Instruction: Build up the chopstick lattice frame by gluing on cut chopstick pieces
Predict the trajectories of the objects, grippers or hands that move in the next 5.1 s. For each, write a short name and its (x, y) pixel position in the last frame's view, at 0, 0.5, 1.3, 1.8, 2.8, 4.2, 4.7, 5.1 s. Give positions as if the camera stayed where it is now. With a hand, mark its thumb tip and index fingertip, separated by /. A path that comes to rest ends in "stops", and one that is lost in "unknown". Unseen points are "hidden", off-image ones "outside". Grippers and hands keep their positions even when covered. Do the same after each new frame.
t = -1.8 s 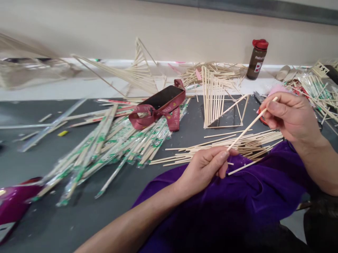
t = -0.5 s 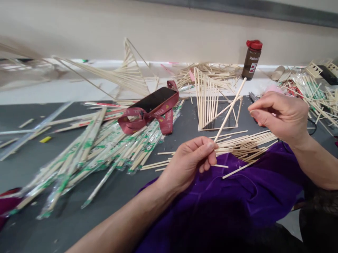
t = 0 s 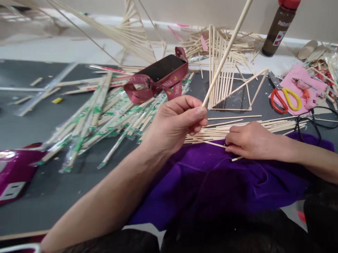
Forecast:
long wooden chopstick: (227, 51) (263, 164) (249, 167) stops
short wooden chopstick piece: hidden (244, 136) (250, 125) (265, 108) (252, 125) (243, 130) (253, 118) (264, 52)
left hand: (208, 111)/(201, 112) (216, 155)/(210, 155) (231, 138)/(226, 143) (241, 135)/(231, 143) (248, 150)/(237, 152) (246, 148)/(237, 152) (254, 133)/(245, 144) (227, 74)/(228, 95)
right hand: (227, 148)/(231, 146) (255, 138)/(257, 145) (271, 114)/(268, 118) (294, 73)/(295, 76) (267, 105)/(260, 106) (302, 68)/(302, 61) (266, 122)/(257, 120) (285, 34)/(271, 45)

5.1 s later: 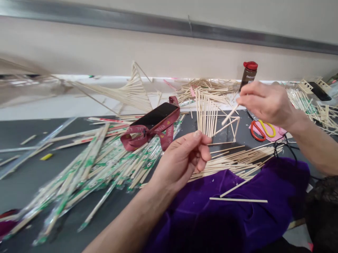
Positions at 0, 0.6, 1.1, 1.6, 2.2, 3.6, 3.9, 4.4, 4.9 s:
short wooden chopstick piece: (232, 112) (217, 120) (218, 123) (217, 124) (218, 122) (217, 121) (218, 119) (218, 124) (216, 121)
left hand: (207, 134)/(210, 146) (212, 135)/(224, 138) (214, 131)/(224, 136) (215, 131)/(223, 137) (214, 132)/(224, 138) (215, 131)/(224, 140) (216, 133)/(224, 141) (216, 128)/(223, 135) (215, 127)/(217, 134)
right hand: (243, 104)/(237, 106) (220, 109)/(219, 116) (221, 111)/(219, 117) (221, 111)/(220, 117) (220, 112)/(218, 116) (219, 112)/(216, 115) (221, 111)/(218, 112) (222, 119)/(220, 124) (238, 109)/(239, 112)

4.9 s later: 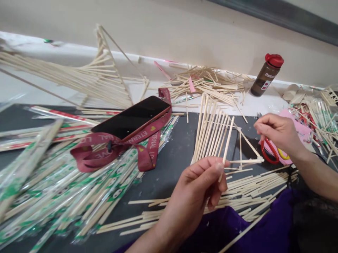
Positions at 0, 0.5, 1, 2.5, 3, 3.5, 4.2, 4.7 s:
short wooden chopstick piece: (227, 148) (238, 133) (266, 115) (263, 108) (258, 90) (247, 101) (245, 94) (259, 91)
small chopstick lattice frame: (215, 136) (215, 136) (215, 136) (220, 141) (225, 143) (220, 139) (216, 143) (215, 146)
left hand: (227, 164)/(227, 169) (237, 157)/(233, 151) (208, 134)/(210, 132) (218, 157)/(206, 152) (232, 164)/(217, 157) (224, 170)/(213, 157) (202, 135)/(197, 127) (194, 131)/(193, 127)
right hand: (257, 126)/(256, 129) (242, 128)/(241, 128) (266, 102)/(265, 109) (258, 100)/(259, 103) (255, 90)/(254, 95) (243, 91)/(244, 96) (243, 94)/(243, 99) (258, 94)/(254, 99)

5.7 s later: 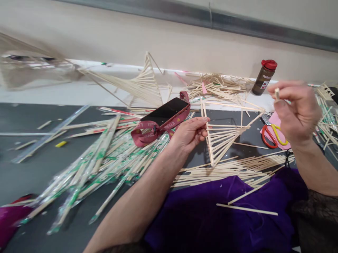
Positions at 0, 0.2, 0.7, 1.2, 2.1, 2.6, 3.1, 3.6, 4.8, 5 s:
short wooden chopstick piece: (277, 94) (236, 129) (214, 127) (216, 126) (215, 125) (215, 124) (214, 124) (213, 122) (214, 124) (218, 125)
small chopstick lattice frame: (224, 134) (223, 134) (218, 138) (219, 138) (220, 138) (220, 138) (219, 138) (212, 142) stops
right hand: (273, 103)/(269, 100) (250, 132)/(243, 130) (229, 127)/(227, 130) (228, 126)/(227, 129) (227, 124)/(225, 127) (226, 125)/(225, 128) (224, 125)/(224, 128) (220, 122)/(219, 127) (224, 124)/(222, 128) (226, 127)/(224, 131)

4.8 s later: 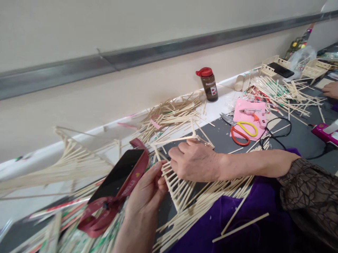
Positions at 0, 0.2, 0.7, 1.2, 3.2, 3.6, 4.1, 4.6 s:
short wooden chopstick piece: (167, 165) (171, 165) (207, 115) (188, 105) (221, 122) (213, 125) (210, 124) (207, 128)
small chopstick lattice frame: (181, 180) (184, 175) (189, 157) (186, 150) (185, 153) (185, 150) (189, 154) (188, 156)
left hand: (173, 163)/(167, 166) (169, 160)/(167, 162) (167, 155)/(166, 156) (166, 147)/(165, 150) (170, 124)/(171, 130) (176, 125)/(178, 128) (162, 115)/(170, 126) unknown
right hand: (178, 159)/(182, 160) (178, 164)/(184, 164) (206, 117)/(203, 115) (184, 113)/(192, 117) (217, 128)/(223, 137) (216, 134)/(227, 141) (206, 131)/(223, 139) (202, 131)/(217, 139)

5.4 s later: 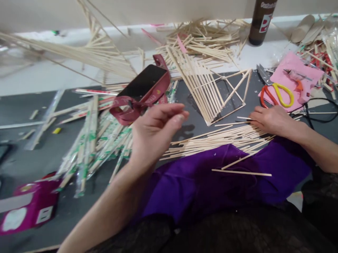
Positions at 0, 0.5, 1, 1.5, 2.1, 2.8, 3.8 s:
short wooden chopstick piece: (246, 118) (252, 119) (248, 133) hidden hidden hidden hidden
left hand: (183, 117)/(184, 108) (217, 173)/(221, 163) (219, 176)/(222, 170) (222, 177)/(224, 171) (223, 179)/(225, 171) (220, 180)/(223, 173) (220, 183)/(223, 175)
right hand: (252, 120)/(254, 119) (255, 123)/(259, 122) (251, 136)/(254, 133) unknown

